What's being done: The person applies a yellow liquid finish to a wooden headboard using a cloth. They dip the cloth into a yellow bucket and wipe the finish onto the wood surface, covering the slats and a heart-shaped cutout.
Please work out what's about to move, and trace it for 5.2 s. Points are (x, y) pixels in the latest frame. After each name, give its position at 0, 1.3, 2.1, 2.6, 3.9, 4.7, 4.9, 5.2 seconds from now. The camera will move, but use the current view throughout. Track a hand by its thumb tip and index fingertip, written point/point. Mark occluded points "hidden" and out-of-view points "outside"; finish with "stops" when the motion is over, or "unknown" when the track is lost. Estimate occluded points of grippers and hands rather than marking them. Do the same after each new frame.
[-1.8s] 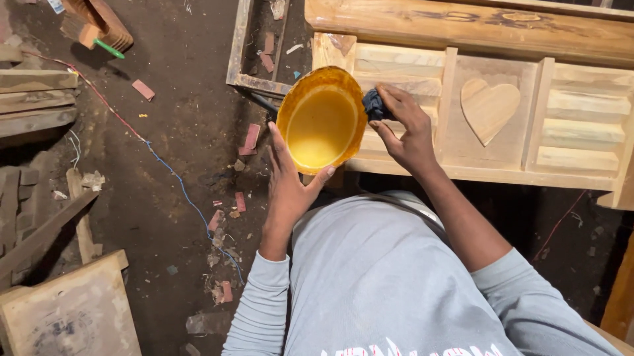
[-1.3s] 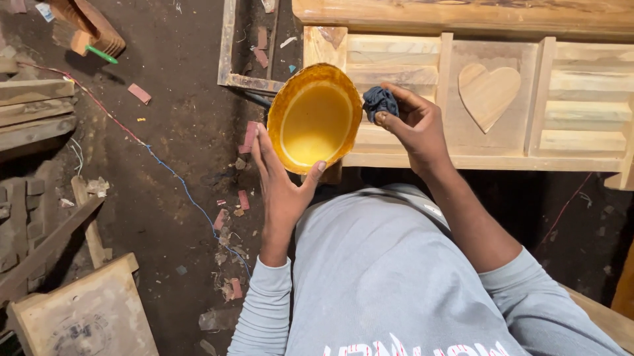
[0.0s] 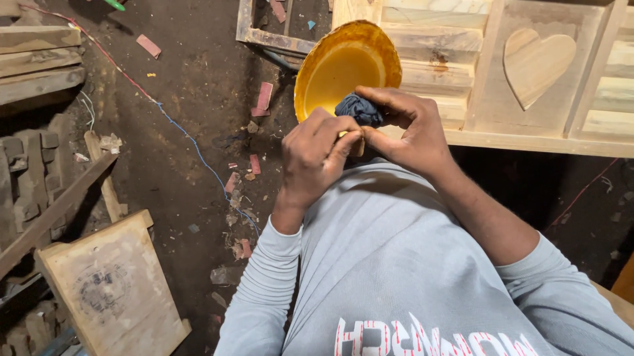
yellow plastic bucket: (347, 74) (323, 90) (314, 95) (314, 93) (364, 57) (364, 63) stops
dark blue cloth: (359, 110) (343, 80) (336, 67) (327, 75) outside outside outside outside
left hand: (359, 133)/(352, 126) (349, 144)/(268, 75) (337, 147)/(250, 80) (338, 147)/(252, 77) (377, 113)/(294, 41) (377, 121)/(301, 45) stops
right hand: (363, 130)/(360, 90) (353, 93)/(336, 63) (340, 73)/(339, 66) (332, 86)/(321, 59) outside outside outside (404, 4)/outside

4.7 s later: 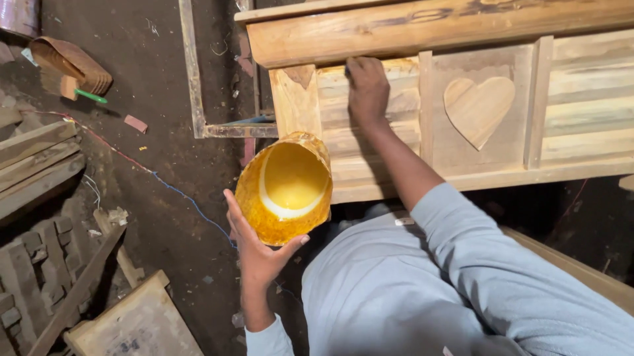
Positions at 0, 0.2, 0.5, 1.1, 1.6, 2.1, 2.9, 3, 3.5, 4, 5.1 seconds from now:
yellow plastic bucket: (285, 190) (287, 191) (285, 192) (287, 193) (284, 193) (286, 196) (289, 198) (289, 197) (287, 196) (284, 197) (287, 206)
dark blue cloth: (349, 69) (354, 72) (317, 82) (318, 78) (330, 87) (316, 79) (349, 94) (348, 94) (365, 93) (402, 90) (402, 77)
right hand: (352, 75)/(349, 61) (357, 88)/(353, 72) (321, 110)/(313, 99) (321, 89)/(317, 70) (345, 103)/(327, 96) (324, 87)/(315, 73) (368, 109)/(346, 103) (364, 109)/(345, 104) (379, 108)/(363, 101) (408, 102)/(398, 96) (401, 76)/(395, 68)

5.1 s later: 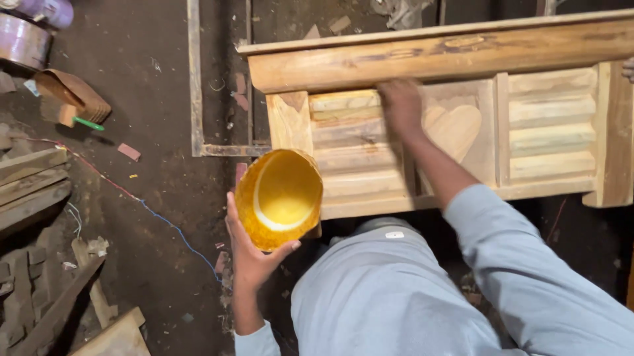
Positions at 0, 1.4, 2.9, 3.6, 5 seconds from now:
yellow plastic bucket: (279, 200) (274, 214) (278, 209) (279, 210) (261, 221)
dark blue cloth: (382, 94) (375, 130) (370, 133) (341, 145) (276, 183)
left hand: (297, 243)/(226, 196) (292, 255)/(222, 210) (297, 255)/(224, 210) (298, 253)/(226, 208) (292, 253)/(210, 218)
right hand: (382, 93)/(377, 87) (375, 135)/(370, 122) (395, 142)/(363, 136) (344, 151)/(336, 132) (284, 184)/(287, 181)

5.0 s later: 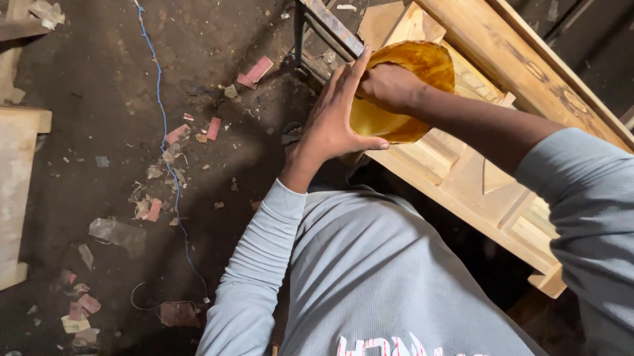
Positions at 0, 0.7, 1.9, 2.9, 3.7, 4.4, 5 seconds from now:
yellow plastic bucket: (401, 93) (398, 93) (380, 104) (376, 102) (368, 104) (411, 105) (411, 105)
dark blue cloth: (363, 87) (403, 78) (453, 99) (434, 75) (443, 86) (452, 96) (473, 112)
left hand: (385, 147)/(364, 49) (389, 145)/(365, 51) (350, 136)/(343, 101) (351, 133)/(331, 97) (344, 135)/(327, 103) (478, 144)/(444, 102) outside
right hand: (372, 93)/(372, 93) (399, 92)/(396, 68) (454, 121)/(440, 109) (436, 81)/(436, 63) (461, 126)/(448, 116) (451, 108)/(454, 95) (459, 124)/(464, 117)

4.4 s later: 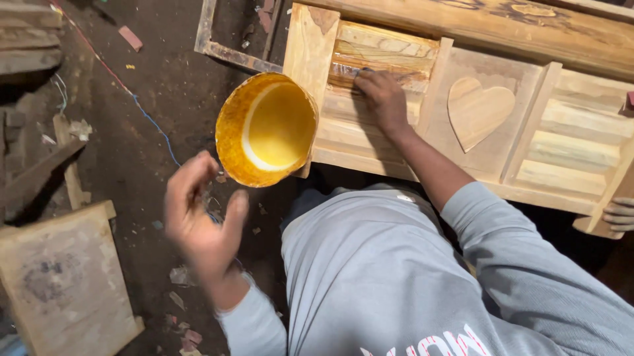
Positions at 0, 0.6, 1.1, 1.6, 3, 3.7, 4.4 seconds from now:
dark blue cloth: (359, 78) (388, 84) (413, 89) (407, 108) hidden hidden (348, 106)
left hand: (244, 186)/(204, 159) outside (262, 213)/(202, 170) (283, 194)/(209, 143) (289, 175)/(209, 131) (290, 179)/(219, 130) (292, 181)/(223, 130)
right hand: (366, 89)/(359, 78) (378, 103)/(378, 95) (415, 95)/(414, 81) (411, 119)/(403, 109) (362, 99)/(351, 91) (337, 97)/(329, 93) (358, 123)/(349, 114)

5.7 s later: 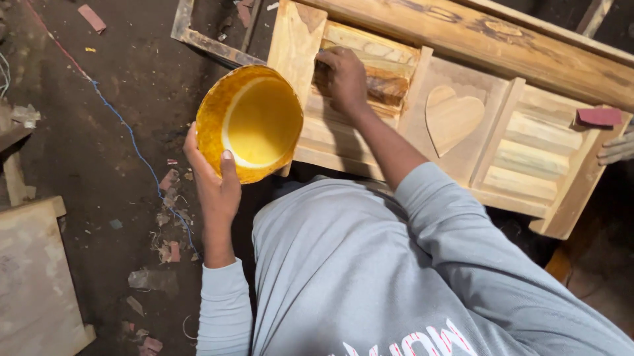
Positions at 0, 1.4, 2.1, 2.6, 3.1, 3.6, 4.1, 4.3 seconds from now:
yellow plastic bucket: (250, 124) (246, 127) (241, 127) (232, 132) (240, 133) (241, 130) (240, 128) (234, 136)
dark blue cloth: (322, 65) (392, 131) (380, 171) (377, 168) (391, 144) (393, 127) (379, 154) (350, 150)
left hand: (227, 151)/(195, 124) (227, 155)/(192, 127) (223, 157)/(189, 131) (216, 165)/(181, 130) (221, 164)/(184, 132) (216, 164)/(183, 136) (222, 166)/(183, 134) (228, 180)/(177, 133)
right hand: (332, 67)/(322, 58) (398, 142)/(392, 133) (388, 176)/(386, 162) (372, 175)/(380, 165) (389, 150)/(395, 142) (399, 133)/(399, 124) (375, 159)/(381, 145) (358, 158)/(361, 134)

